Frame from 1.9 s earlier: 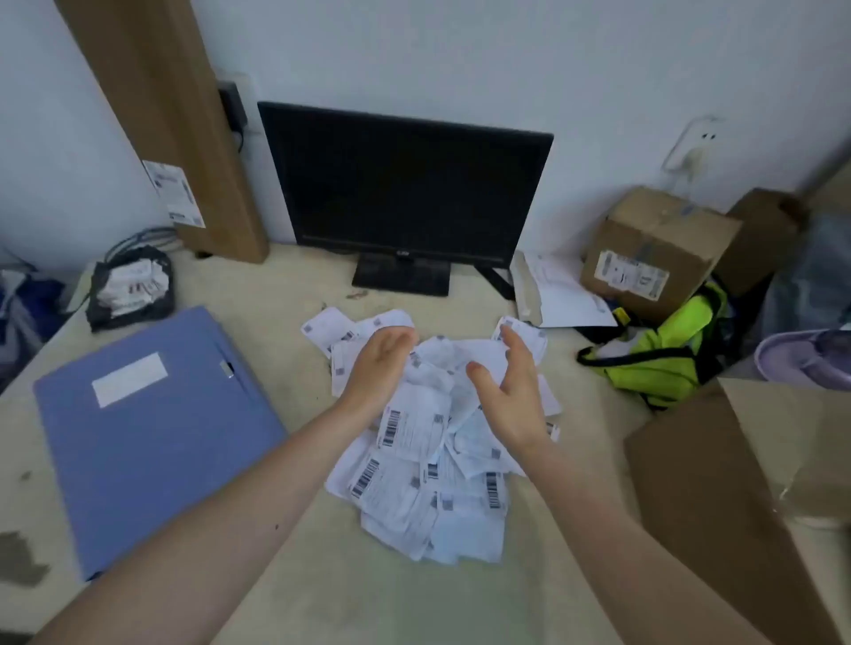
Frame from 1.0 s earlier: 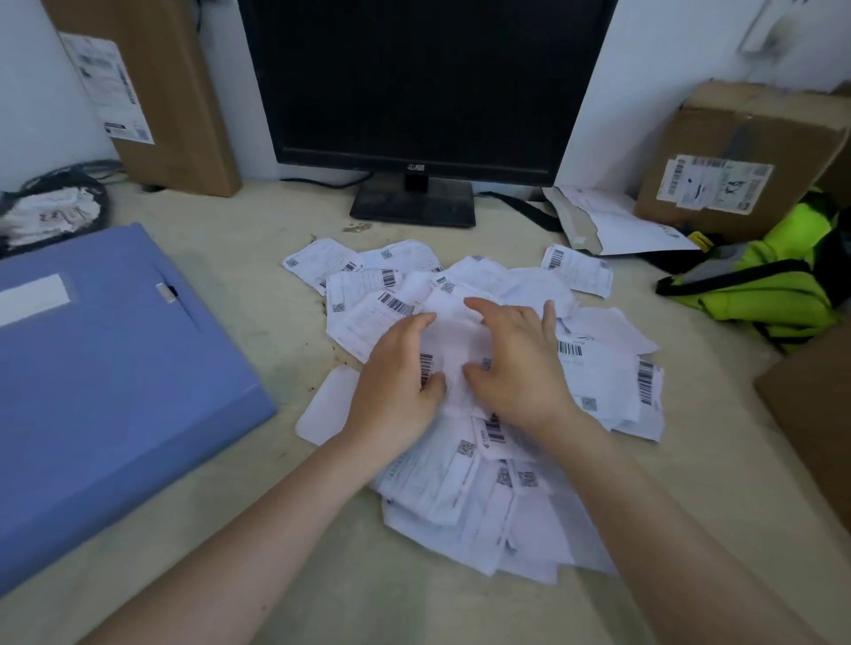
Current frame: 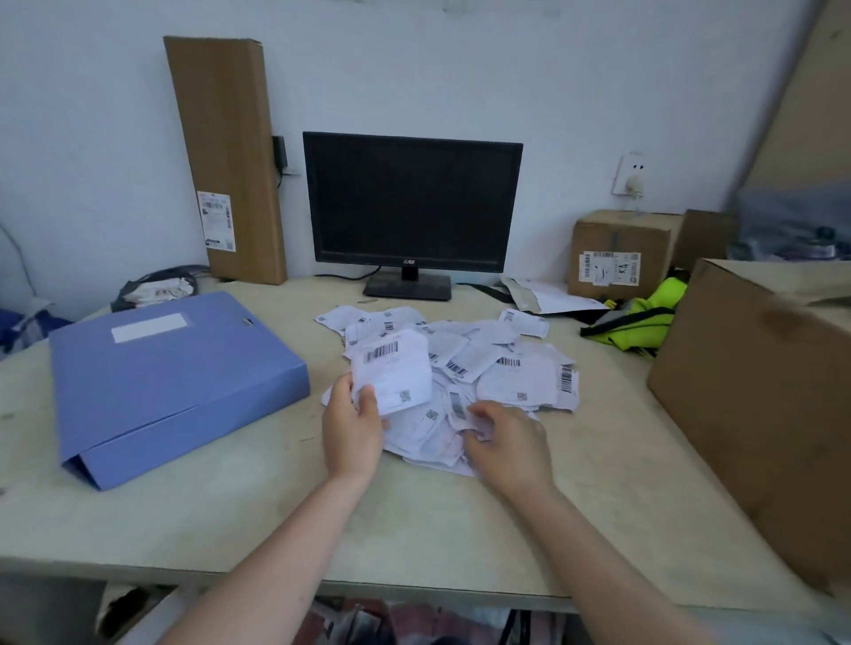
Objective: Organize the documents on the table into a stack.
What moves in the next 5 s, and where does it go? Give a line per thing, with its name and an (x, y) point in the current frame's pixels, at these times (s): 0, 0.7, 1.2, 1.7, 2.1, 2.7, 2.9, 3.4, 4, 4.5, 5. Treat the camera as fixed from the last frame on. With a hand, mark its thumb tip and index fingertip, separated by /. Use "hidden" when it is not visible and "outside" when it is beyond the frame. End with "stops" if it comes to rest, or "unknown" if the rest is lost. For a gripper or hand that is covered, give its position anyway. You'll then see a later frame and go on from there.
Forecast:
white barcode shipping label: (392, 371) (406, 374) (394, 366) (382, 363) (365, 358) (373, 346) (357, 341) (385, 344) hidden hidden hidden
white barcode shipping label: hidden (499, 390) (516, 369) (513, 356) (413, 383) (391, 391) (377, 384) (398, 390) (377, 372) hidden hidden
white barcode shipping label: hidden hidden hidden hidden hidden (499, 386) (504, 386) (508, 385) (426, 385) (391, 379) (395, 376)
large white barcode shipping label: hidden hidden hidden hidden hidden hidden hidden (436, 473) (436, 473) (436, 473) (472, 432)
left hand: (367, 387)/(372, 379) (380, 382)/(382, 377) (364, 387)/(373, 377) (355, 387)/(369, 379) (360, 380)/(373, 384) (368, 387)/(363, 375) (356, 383)/(349, 373) (377, 384)/(374, 381) (375, 371)/(380, 398) (357, 380)/(353, 377) (367, 386)/(371, 377)
right hand: (470, 436)/(468, 409) (504, 395)/(527, 371) (540, 378)/(540, 367) (536, 365)/(525, 380) (431, 388)/(440, 399) (477, 416)/(525, 373) (499, 409)/(519, 364) (504, 410)/(518, 368) (450, 346)/(435, 339) (445, 418)/(481, 378) (486, 372)/(479, 348)

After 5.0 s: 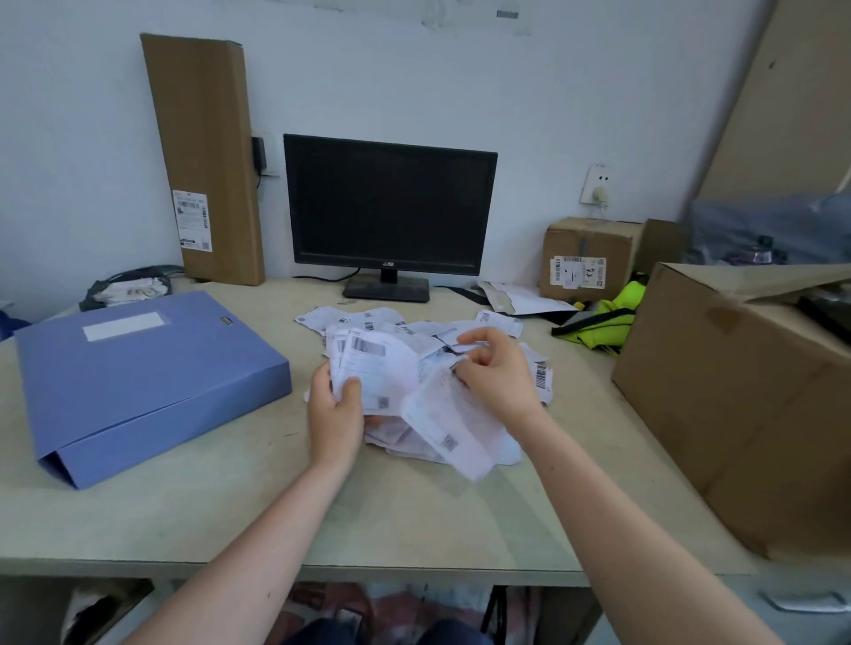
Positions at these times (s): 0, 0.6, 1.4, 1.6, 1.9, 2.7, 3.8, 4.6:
large white barcode shipping label: (452, 420) (492, 397) (615, 465) (615, 465) (615, 465) (615, 465) hidden hidden
white barcode shipping label: (530, 380) (530, 380) (530, 380) (523, 379) (520, 370) (589, 426) (620, 461) (620, 461)
white barcode shipping label: hidden hidden (487, 393) (487, 393) (487, 393) hidden (504, 363) (440, 361)
left hand: (351, 381)/(354, 372) (470, 398)/(469, 391) (518, 421)/(510, 385) (500, 425)/(487, 393) (492, 420)/(483, 396) (531, 421)/(535, 401) (428, 398)/(435, 385) (401, 363)/(394, 348)
right hand: (465, 366)/(458, 343) (513, 363)/(544, 328) (556, 400)/(552, 376) (538, 400)/(533, 374) (552, 375)/(539, 378) (625, 401)/(599, 401) (523, 370)/(520, 343) (454, 367)/(461, 339)

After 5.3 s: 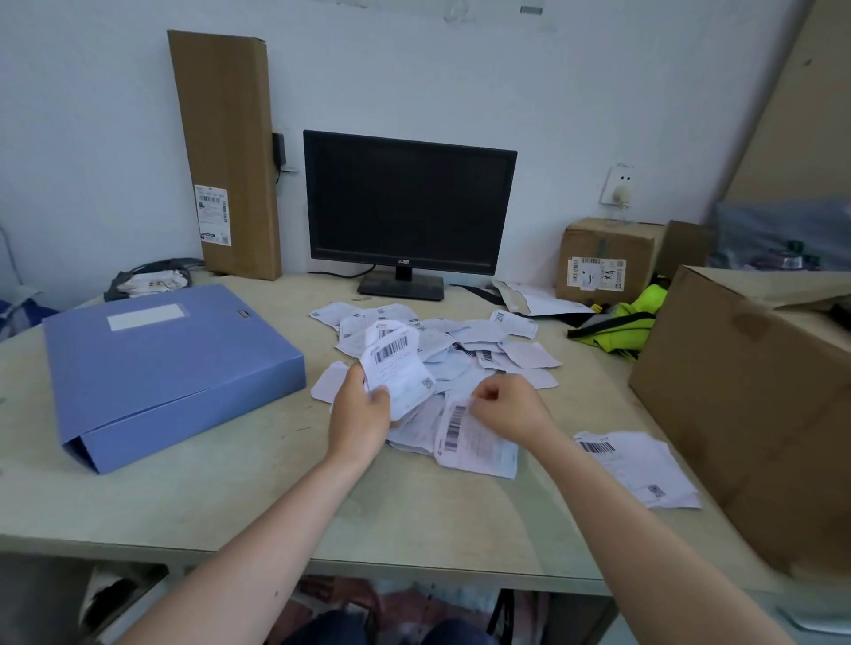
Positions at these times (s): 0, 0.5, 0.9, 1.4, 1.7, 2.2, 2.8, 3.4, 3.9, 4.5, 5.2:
white barcode shipping label: (475, 436) (427, 386) (411, 393) hidden hidden hidden hidden hidden hidden hidden hidden
white barcode shipping label: hidden (488, 406) (495, 403) (427, 364) (333, 363) (318, 372) hidden hidden hidden hidden hidden
white barcode shipping label: hidden hidden hidden hidden (395, 401) (394, 393) (495, 380) (602, 463) (618, 466) stops
stack of white shipping labels: hidden hidden hidden hidden hidden hidden (421, 372) (498, 410) (349, 376) (334, 381) (368, 409)
white barcode shipping label: hidden hidden hidden hidden hidden hidden hidden hidden hidden (408, 361) (368, 398)
left hand: (376, 391)/(382, 364) (413, 386)/(411, 365) (395, 397)/(396, 378) (413, 363)/(411, 352) (319, 372)/(315, 354) (305, 380)/(300, 365) (409, 371)/(406, 360) (482, 404)/(480, 393) (341, 374)/(333, 368) (321, 377)/(323, 375) (352, 399)/(348, 384)
right hand: (480, 404)/(476, 409) (485, 360)/(485, 368) (515, 411)/(524, 374) (451, 348)/(460, 318) (421, 369)/(428, 353) (411, 395)/(416, 358) (523, 373)/(525, 362) (619, 441)/(631, 399) (421, 411)/(434, 380) (433, 358)/(432, 366) (402, 440)/(424, 397)

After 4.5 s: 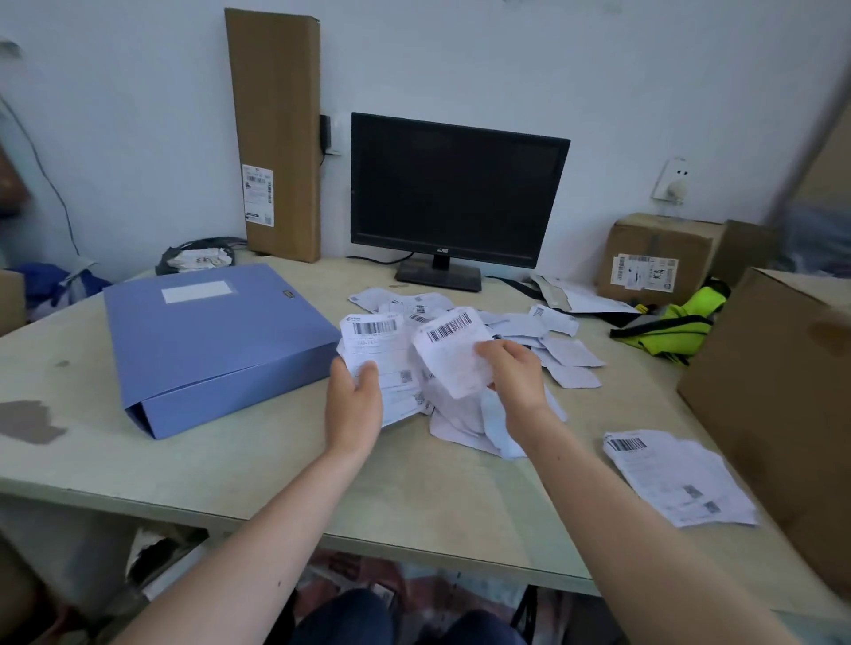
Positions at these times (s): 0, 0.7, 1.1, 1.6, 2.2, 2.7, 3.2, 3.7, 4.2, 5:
stack of white shipping labels: (380, 366) (412, 396) (419, 364) (443, 350) (470, 409) (481, 463) stops
white barcode shipping label: (453, 350) (411, 385) (418, 356) hidden hidden hidden hidden hidden hidden hidden
loose bunch of white shipping labels: hidden hidden hidden hidden hidden (471, 364) (471, 364) (466, 364) (467, 364) (522, 313)
left hand: (367, 360)/(368, 358) (396, 384)/(392, 369) (402, 352)/(399, 347) (431, 342)/(426, 327) (447, 400)/(446, 364) (449, 401)/(453, 373) (448, 376)/(439, 336) (442, 375)/(449, 330) (444, 360)/(453, 342) (457, 323)/(441, 295)
right hand: (480, 349)/(478, 357) (442, 430)/(463, 387) (443, 388)/(462, 358) (484, 331)/(483, 326) (490, 386)/(489, 348) (487, 407)/(490, 381) (456, 390)/(486, 334) (455, 386)/(471, 345) (458, 382)/(471, 342) (543, 315)/(550, 308)

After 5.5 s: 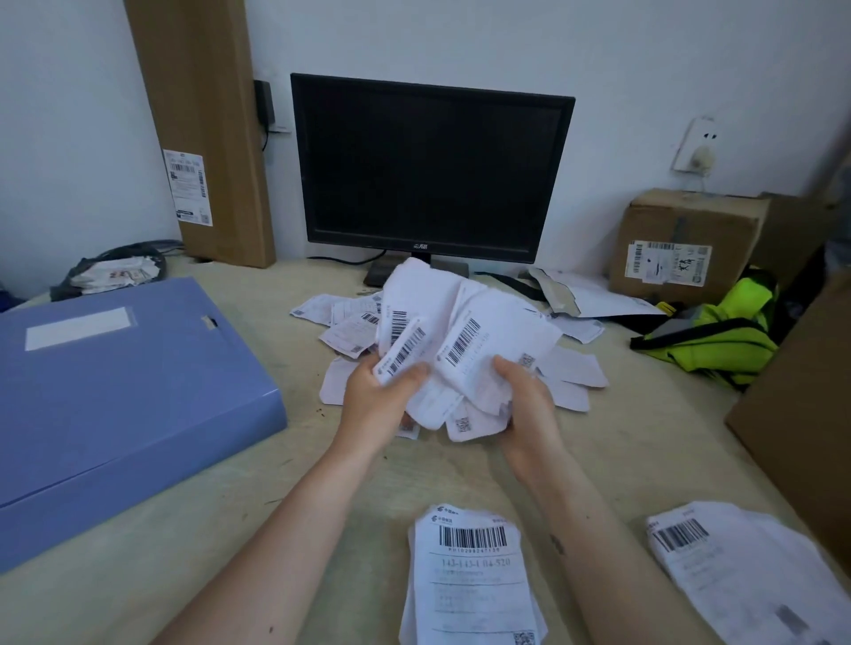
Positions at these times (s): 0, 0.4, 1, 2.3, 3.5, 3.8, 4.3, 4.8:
loose bunch of white shipping labels: (439, 343) (406, 327) (434, 341) (403, 341) (420, 345) (426, 345) (435, 378) (412, 358)
small bunch of large shipping labels: hidden (500, 347) (508, 348) (492, 358) (517, 355) (512, 355) (479, 361) (454, 369)
left hand: (424, 365)/(418, 353) (399, 358)/(399, 347) (442, 361)/(441, 356) (384, 343)/(381, 340) (399, 353)/(399, 341) (404, 354)/(404, 342) (430, 359)/(432, 357) (433, 378)/(426, 358)
right hand: (491, 363)/(478, 353) (490, 370)/(493, 358) (501, 368)/(501, 349) (523, 353)/(515, 348) (538, 349)/(531, 344) (530, 355)/(516, 347) (521, 355)/(505, 356) (481, 358)/(470, 357)

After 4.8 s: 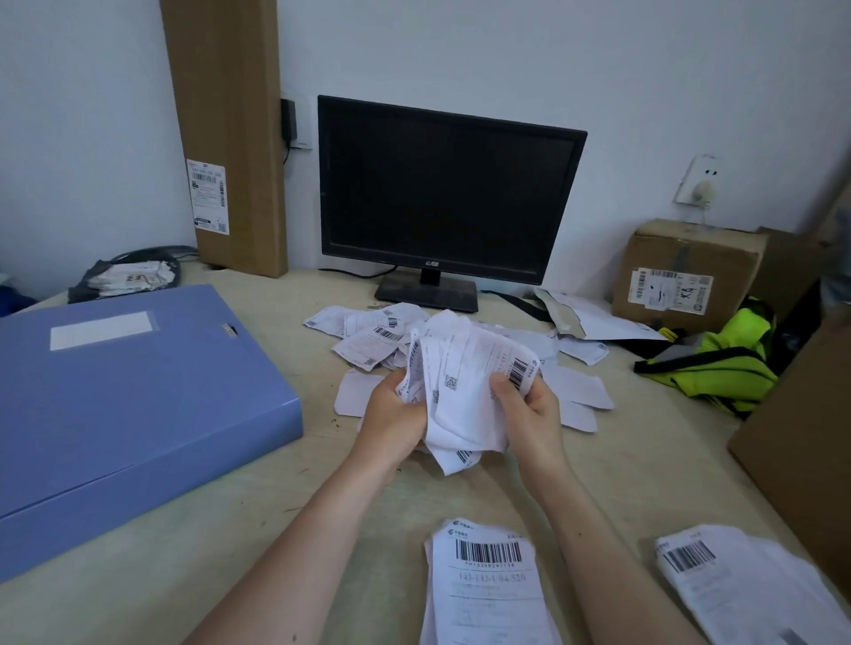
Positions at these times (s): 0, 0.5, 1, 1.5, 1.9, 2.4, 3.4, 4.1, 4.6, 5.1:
loose bunch of white shipping labels: (428, 372) (423, 365) (482, 358) (516, 405) (516, 417) (426, 396) (461, 385) (468, 440) (464, 428) (483, 476)
small bunch of large shipping labels: (479, 386) (512, 394) (609, 419) (744, 619) (794, 626) stops
left hand: (450, 393)/(443, 373) (416, 377)/(408, 360) (467, 369)/(458, 347) (497, 414)/(488, 390) (497, 428)/(481, 393) (410, 406)/(403, 388) (424, 408)/(430, 398) (451, 426)/(462, 426) (459, 421)/(434, 392) (429, 387)/(378, 369)
right hand: (496, 375)/(485, 374) (527, 395)/(529, 372) (646, 383)/(643, 396) (699, 511)/(696, 536) (568, 417)/(583, 438) (566, 434)/(571, 418) (563, 407)/(571, 407) (473, 445)/(474, 421) (477, 425)/(476, 407) (495, 449)/(502, 436)

